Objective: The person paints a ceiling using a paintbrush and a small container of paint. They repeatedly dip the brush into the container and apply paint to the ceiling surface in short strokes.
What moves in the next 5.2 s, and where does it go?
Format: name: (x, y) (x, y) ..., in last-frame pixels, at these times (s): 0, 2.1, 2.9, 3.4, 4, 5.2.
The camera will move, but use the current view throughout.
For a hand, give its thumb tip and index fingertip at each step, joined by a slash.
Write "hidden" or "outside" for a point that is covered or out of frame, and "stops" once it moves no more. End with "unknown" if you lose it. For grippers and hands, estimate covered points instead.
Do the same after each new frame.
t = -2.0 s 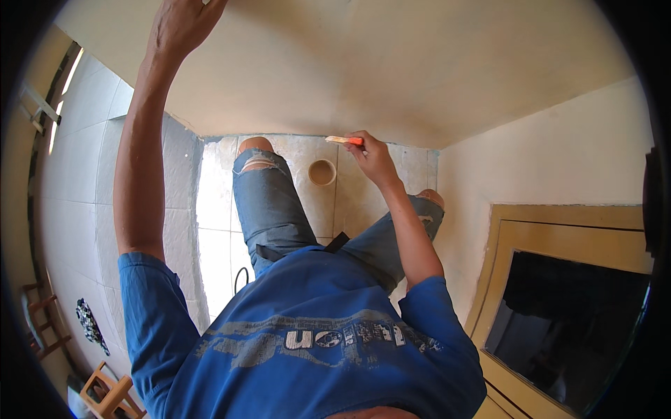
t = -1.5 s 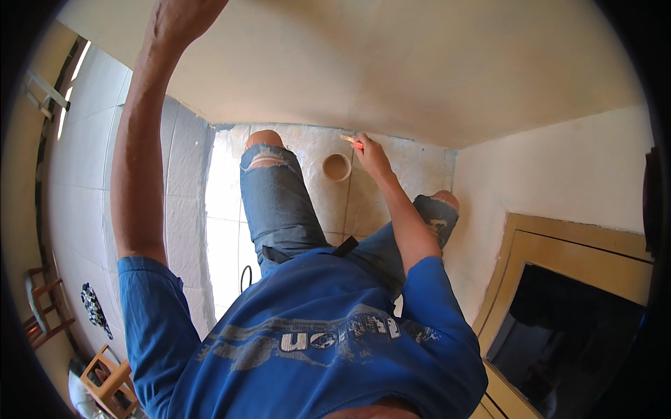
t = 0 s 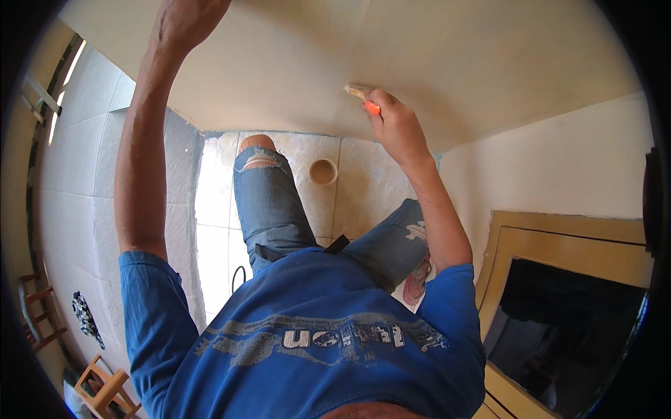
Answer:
paintbrush with orange-tipped handle: (362, 96) hidden (375, 137) (371, 149) (342, 152) (335, 141)

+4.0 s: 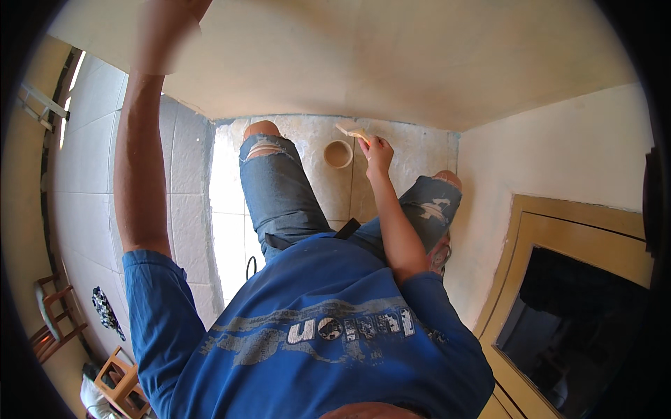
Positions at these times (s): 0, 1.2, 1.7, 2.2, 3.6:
paintbrush with orange-tipped handle: (358, 133) (350, 122) (351, 106) (358, 85) outside
right hand: (372, 134)/(368, 136) (359, 121)/(354, 120) (360, 103)/(353, 106) (371, 81)/(363, 90) outside

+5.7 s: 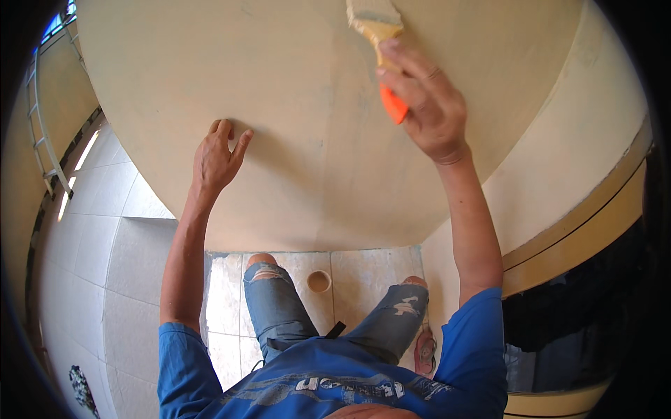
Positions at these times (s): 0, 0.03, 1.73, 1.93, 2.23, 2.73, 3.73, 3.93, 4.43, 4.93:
paintbrush with orange-tipped handle: (384, 50) (378, 57) hidden (489, 64) (361, 237) (329, 270) (319, 273) (318, 273) (327, 271) (335, 272)
left hand: (250, 130)/(229, 139) (249, 130)/(229, 140) (249, 127)/(229, 135) (249, 129)/(227, 137) (250, 128)/(228, 135) (255, 115)/(232, 123) (256, 118)/(232, 123) (254, 116)/(232, 124) stops

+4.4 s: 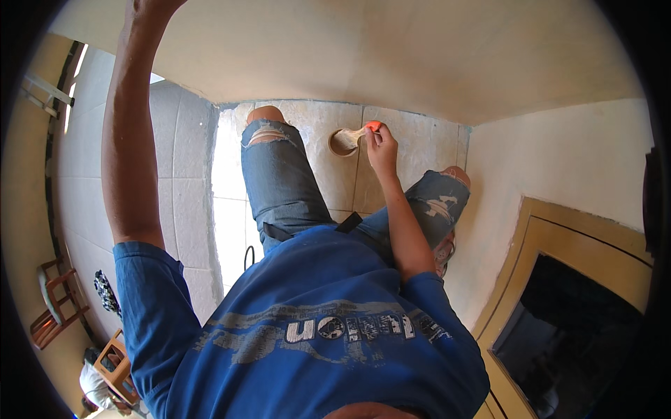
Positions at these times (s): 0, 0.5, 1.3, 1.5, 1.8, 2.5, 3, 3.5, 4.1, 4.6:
right hand: (366, 128)/(368, 125) (383, 128)/(382, 128) stops

